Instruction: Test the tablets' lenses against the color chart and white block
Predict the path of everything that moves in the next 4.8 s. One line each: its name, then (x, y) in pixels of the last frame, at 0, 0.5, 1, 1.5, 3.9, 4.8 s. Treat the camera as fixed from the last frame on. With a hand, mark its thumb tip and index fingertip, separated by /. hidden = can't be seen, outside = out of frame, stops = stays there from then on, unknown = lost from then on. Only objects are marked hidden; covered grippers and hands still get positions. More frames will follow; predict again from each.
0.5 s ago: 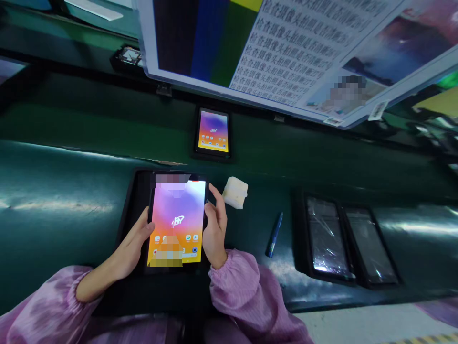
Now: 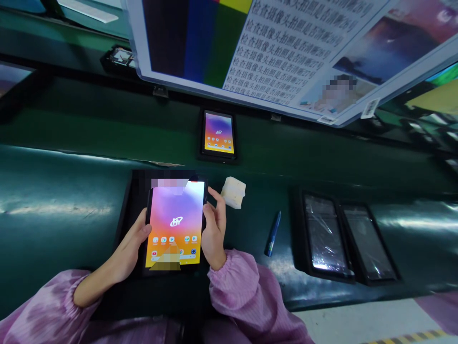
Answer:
black tablet: (175, 224) (176, 223) (175, 221) (176, 221) (152, 224) (208, 124)
black tablet: (219, 133) (219, 133) (219, 133) (219, 133) (274, 140) (279, 143)
black tablet: (11, 78) (11, 78) (11, 78) (11, 78) (11, 78) (92, 95)
black tray: (218, 136) (218, 136) (218, 136) (218, 136) (273, 148) (278, 158)
black tray: (157, 220) (157, 220) (157, 220) (157, 220) (163, 212) (205, 124)
left hand: (149, 219)/(159, 205) (150, 219)/(160, 205) (149, 218)/(156, 207) (150, 218)/(155, 206) (147, 250)/(124, 216) (105, 139)/(90, 127)
right hand: (206, 203)/(205, 192) (207, 203)/(206, 198) (206, 203)/(206, 198) (206, 203)/(206, 197) (277, 161)/(281, 161) (301, 176)/(302, 175)

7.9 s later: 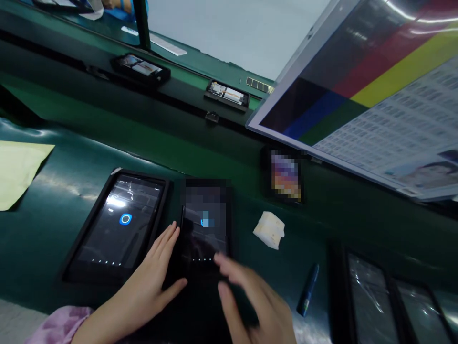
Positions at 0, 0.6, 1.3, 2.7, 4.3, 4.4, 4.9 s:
black tablet: (205, 227) (204, 224) (210, 230) (313, 249) (329, 250) (328, 250) (351, 257)
left hand: (178, 269)/(180, 229) (179, 273)/(177, 229) (183, 271)/(173, 226) (258, 295)/(236, 196) (249, 286)/(225, 193) (250, 287)/(225, 192) (258, 292)/(233, 193)
right hand: (221, 285)/(215, 263) (202, 228)/(214, 212) (241, 223)/(233, 215) outside/(350, 239) unknown

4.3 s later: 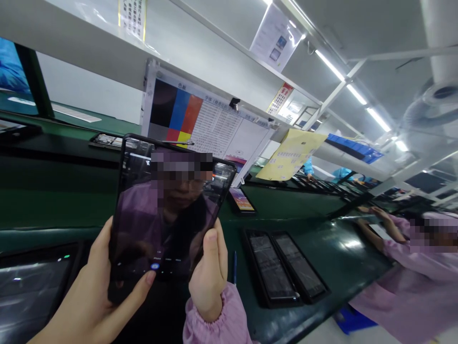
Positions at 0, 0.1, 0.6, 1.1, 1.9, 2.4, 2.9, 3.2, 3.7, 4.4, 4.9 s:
black tablet: (170, 216) (169, 216) (173, 214) (173, 213) (178, 210) (181, 203) (131, 282) (133, 304) (134, 299) (135, 295) (135, 294)
white block: (193, 236) (193, 236) (193, 236) (193, 236) (193, 236) (193, 236) (193, 236) (193, 236) (188, 234) (179, 233) (179, 233)
left hand: (146, 264)/(114, 209) (145, 262)/(113, 208) (146, 260)/(115, 206) (149, 264)/(120, 209) (140, 276)/(120, 212) (123, 263)/(127, 212) (85, 291)/(94, 275) (89, 311)/(100, 299) (110, 305)/(103, 280) (129, 320)/(110, 272) (129, 321)/(110, 273)
right hand: (212, 229)/(198, 207) (212, 228)/(200, 209) (212, 225)/(198, 206) (213, 224)/(196, 205) (215, 222)/(198, 206) (217, 218)/(205, 202) (185, 228)/(180, 224) (193, 229)/(201, 221) (187, 235)/(191, 225) (178, 235)/(180, 229) (178, 236)/(178, 232)

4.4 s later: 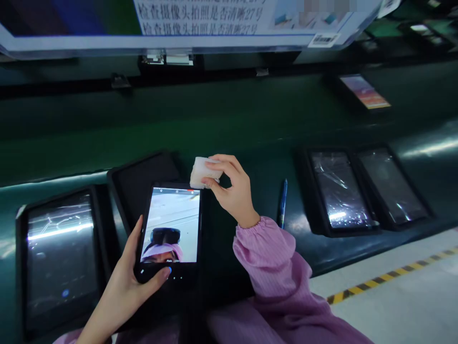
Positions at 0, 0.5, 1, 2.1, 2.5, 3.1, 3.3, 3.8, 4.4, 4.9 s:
black tablet: (171, 234) (170, 233) (170, 232) (171, 232) (171, 232) (176, 210) (174, 209) (174, 211) stops
white block: (205, 173) (205, 173) (204, 173) (206, 172) (233, 165) stops
left hand: (168, 258)/(140, 216) (169, 258)/(140, 216) (169, 259)/(139, 216) (160, 261)/(141, 219) (135, 240)/(144, 229) (153, 237)/(150, 211) (170, 248)/(148, 209) (173, 250)/(148, 210) stops
right hand: (204, 175)/(205, 168) (204, 176)/(203, 172) (204, 177)/(202, 171) (207, 174)/(209, 164) (233, 165)/(231, 151) (201, 187)/(198, 171) (202, 188)/(199, 173) (201, 190)/(199, 176) (199, 191)/(199, 178) (198, 192)/(197, 179)

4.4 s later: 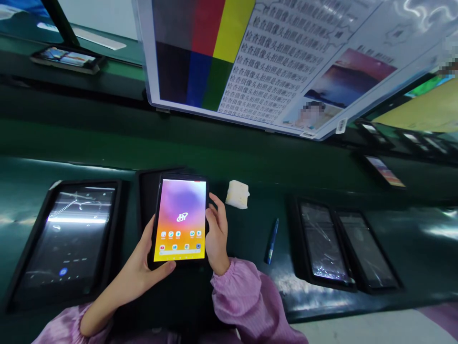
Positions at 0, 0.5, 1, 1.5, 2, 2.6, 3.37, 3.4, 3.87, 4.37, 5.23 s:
black tablet: (180, 220) (180, 221) (180, 222) (179, 223) (178, 224) (178, 226) (177, 231) stops
left hand: (173, 256)/(157, 214) (173, 257)/(157, 214) (172, 255)/(154, 214) (169, 245)/(156, 214) (167, 245)/(157, 217) (166, 239)/(159, 221) (147, 231)/(147, 223) (147, 232)/(148, 223) (148, 232)/(149, 224) (148, 232)/(148, 224) (149, 234)/(145, 223)

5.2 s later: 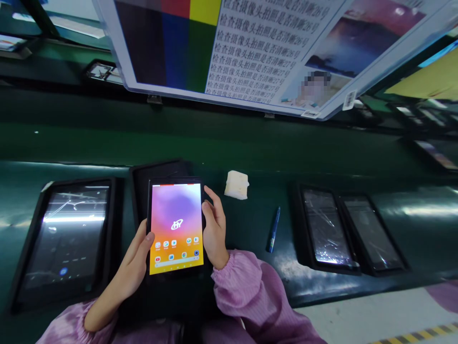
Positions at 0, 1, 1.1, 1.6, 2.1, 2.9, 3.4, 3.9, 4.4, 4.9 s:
black tablet: (176, 228) (176, 229) (176, 229) (176, 229) (176, 229) (181, 223) (181, 224) (163, 214) (170, 203) (196, 138)
black tray: (157, 198) (157, 198) (157, 198) (157, 198) (157, 198) (157, 198) (157, 198) (157, 198) (173, 199) (196, 141)
left hand: (148, 230)/(144, 219) (149, 230)/(149, 219) (149, 230)/(147, 219) (151, 229)/(151, 219) (151, 230)/(147, 218) (179, 252)/(158, 208) (155, 234)/(153, 212) (133, 226)/(127, 207) (161, 238)/(145, 204) (178, 155)/(171, 138)
right hand: (205, 201)/(203, 190) (205, 202)/(203, 196) (205, 202)/(203, 199) (205, 202)/(204, 201) (205, 202)/(204, 191) (211, 199)/(209, 189) (211, 199)/(208, 188) (211, 198)/(210, 181) (210, 203)/(208, 185) (211, 202)/(205, 188)

